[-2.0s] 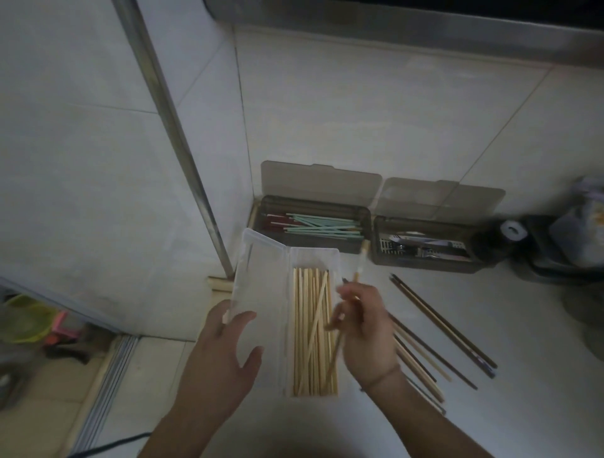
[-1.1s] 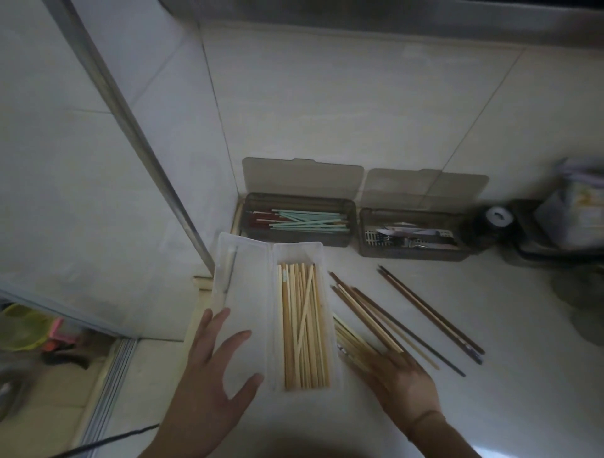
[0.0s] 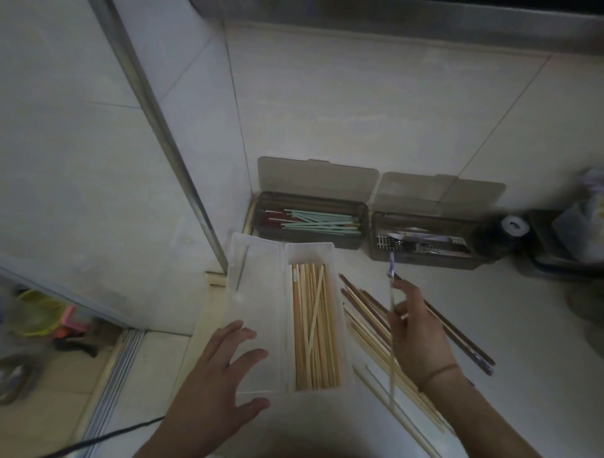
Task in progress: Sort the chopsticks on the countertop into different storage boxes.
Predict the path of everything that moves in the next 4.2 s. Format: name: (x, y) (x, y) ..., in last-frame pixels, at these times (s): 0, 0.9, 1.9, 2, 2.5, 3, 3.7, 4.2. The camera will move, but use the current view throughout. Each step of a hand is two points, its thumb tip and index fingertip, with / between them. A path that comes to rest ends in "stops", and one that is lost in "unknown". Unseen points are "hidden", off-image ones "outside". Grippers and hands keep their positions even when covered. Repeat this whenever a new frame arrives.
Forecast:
light chopstick with blue patterned end: (392, 332) (298, 326) (298, 326) (298, 326) (298, 326) (298, 326) (298, 326) hidden
tan wooden chopstick: hidden hidden (391, 379) (389, 372) (302, 329) hidden hidden hidden
light bamboo chopstick: hidden hidden hidden hidden hidden (396, 383) (407, 383) (330, 280)
left hand: (268, 413)/(265, 361) (268, 408)/(264, 362) (269, 401)/(268, 365) (269, 401)/(268, 365) (272, 400)/(269, 363) (272, 395)/(268, 348) (274, 395)/(270, 358) (271, 405)/(270, 361)
right hand: (391, 313)/(388, 289) (368, 351)/(362, 353) (387, 360)/(388, 373) (384, 350)/(381, 349) (309, 311)/(298, 303) (373, 371)/(372, 362) (404, 417)/(407, 403) (332, 265)/(328, 235)

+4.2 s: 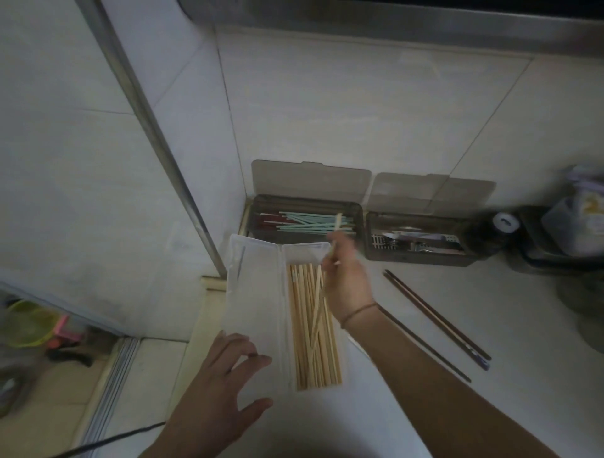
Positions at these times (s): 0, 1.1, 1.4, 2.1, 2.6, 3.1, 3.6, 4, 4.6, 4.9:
light bamboo chopstick: (327, 280) (317, 326) (317, 326) hidden hidden hidden hidden hidden hidden hidden
light bamboo chopstick: hidden (394, 361) (404, 335) (331, 281) (318, 327) hidden hidden hidden hidden hidden
light bamboo chopstick: hidden hidden hidden hidden (395, 378) (395, 375) (399, 317) (316, 303) hidden hidden
right hand: (329, 265)/(324, 236) (393, 405)/(395, 394) (399, 324)/(396, 322) (327, 284)/(335, 238) (313, 355)/(299, 338) (390, 378)/(403, 383) (400, 309)/(396, 307) (317, 305)/(303, 279) (375, 337)/(374, 331) (385, 364)/(387, 359)

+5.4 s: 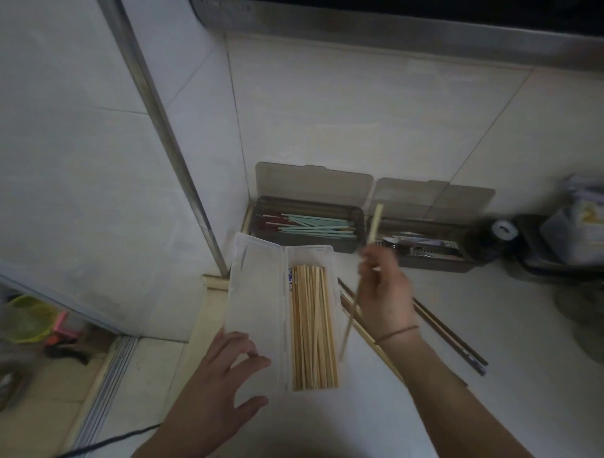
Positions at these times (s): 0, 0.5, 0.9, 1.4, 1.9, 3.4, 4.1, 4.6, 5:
light bamboo chopstick: (361, 280) (317, 328) hidden hidden hidden hidden hidden hidden hidden
light chopstick with pale green band: hidden hidden (390, 358) (399, 327) (319, 317) (313, 328) stops
light bamboo chopstick: hidden hidden hidden hidden hidden (389, 368) (322, 317) (323, 327) hidden
right hand: (363, 267)/(356, 254) (319, 342)/(316, 327) (370, 350)/(375, 352) (386, 298)/(386, 292) (319, 302)/(305, 284) (388, 353)/(385, 344) (324, 346)/(320, 326) (379, 323)/(374, 324) (384, 338)/(381, 337)

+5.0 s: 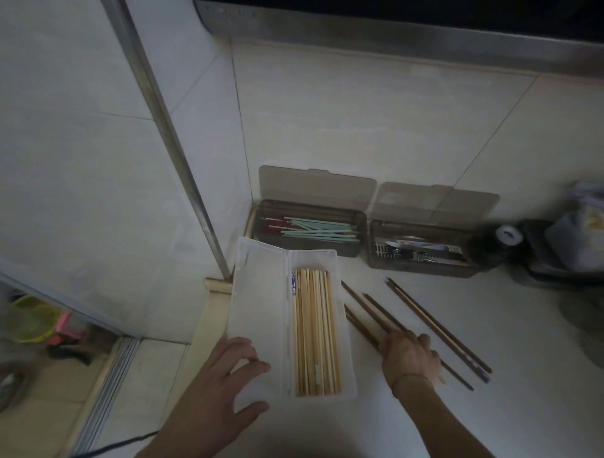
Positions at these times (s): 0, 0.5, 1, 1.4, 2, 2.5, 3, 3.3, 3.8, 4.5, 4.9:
light bamboo chopstick: (394, 348) (400, 342) (319, 321) (316, 329) stops
light bamboo chopstick: hidden hidden (399, 349) (399, 349) (401, 343) (328, 317) (326, 332) hidden hidden hidden hidden
tan wooden chopstick: (403, 338) (403, 338) (403, 338) (403, 338) (403, 338) (403, 338) (403, 338) (403, 338) (409, 343) (358, 307) (323, 333)
right hand: (387, 343)/(384, 343) (394, 329)/(392, 335) (323, 337)/(316, 339) (352, 321)/(346, 318) (396, 328)/(395, 330) (323, 338)/(318, 324) (345, 333)/(341, 319) (407, 351)/(404, 342) (406, 345)/(406, 346) (354, 310)/(366, 268) (325, 356)/(319, 344)

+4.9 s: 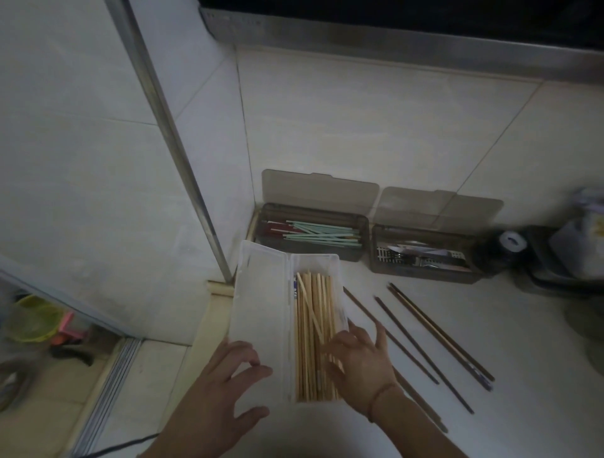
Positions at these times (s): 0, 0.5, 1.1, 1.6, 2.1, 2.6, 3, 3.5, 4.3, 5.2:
light chopstick with blue patterned end: (440, 338) (440, 337) (450, 340) (330, 330) (331, 340) stops
dark brown chopstick: (443, 331) (443, 331) (443, 331) (443, 331) (443, 331) (454, 336) (408, 325) (324, 332) (314, 338) (314, 338)
dark brown chopstick: (436, 338) (436, 338) (436, 338) (436, 338) (436, 338) (436, 338) (436, 338) (436, 338) (429, 354) (324, 324)
right hand: (326, 361)/(320, 349) (453, 351)/(448, 344) (442, 334)/(443, 337) (323, 356)/(321, 353) (406, 325)/(407, 304) (460, 353)/(448, 320) (404, 329)/(383, 327) (317, 343)/(316, 344) (427, 359)/(426, 351) (320, 326)/(315, 319)

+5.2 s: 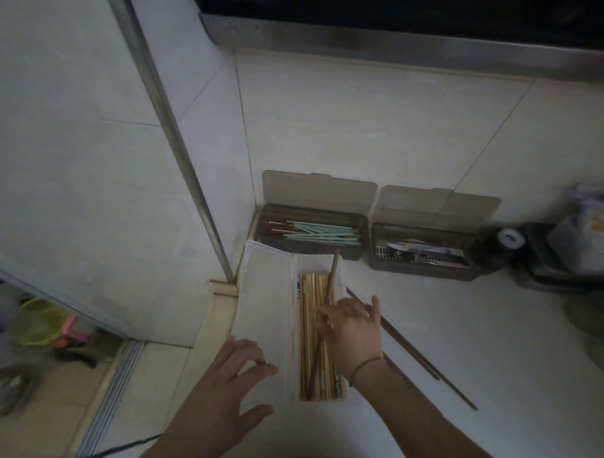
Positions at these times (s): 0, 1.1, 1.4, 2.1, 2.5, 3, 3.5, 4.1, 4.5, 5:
dark brown chopstick: (325, 319) (318, 334) stops
dark brown chopstick: (422, 358) (431, 321) (392, 267) (321, 334) stops
reddish brown chopstick: (393, 333) (393, 333) (393, 333) (393, 333) (397, 336) (364, 304) (427, 327) (474, 309) (459, 322) (430, 284)
left hand: (276, 414)/(276, 373) (274, 414)/(275, 373) (276, 411)/(276, 372) (275, 410)/(275, 369) (274, 414)/(275, 373) (274, 409)/(274, 370) (274, 413)/(275, 371) (276, 405)/(277, 369) (282, 397)/(280, 366) (276, 406)/(276, 369)
right hand: (321, 323)/(316, 316) (426, 308)/(423, 305) (391, 263)/(392, 250) (329, 322)/(321, 328) (397, 333)/(401, 334) (371, 295)/(372, 294) (320, 329)/(311, 309) (463, 336)/(487, 311) (463, 329)/(471, 325) (428, 310)/(429, 288)

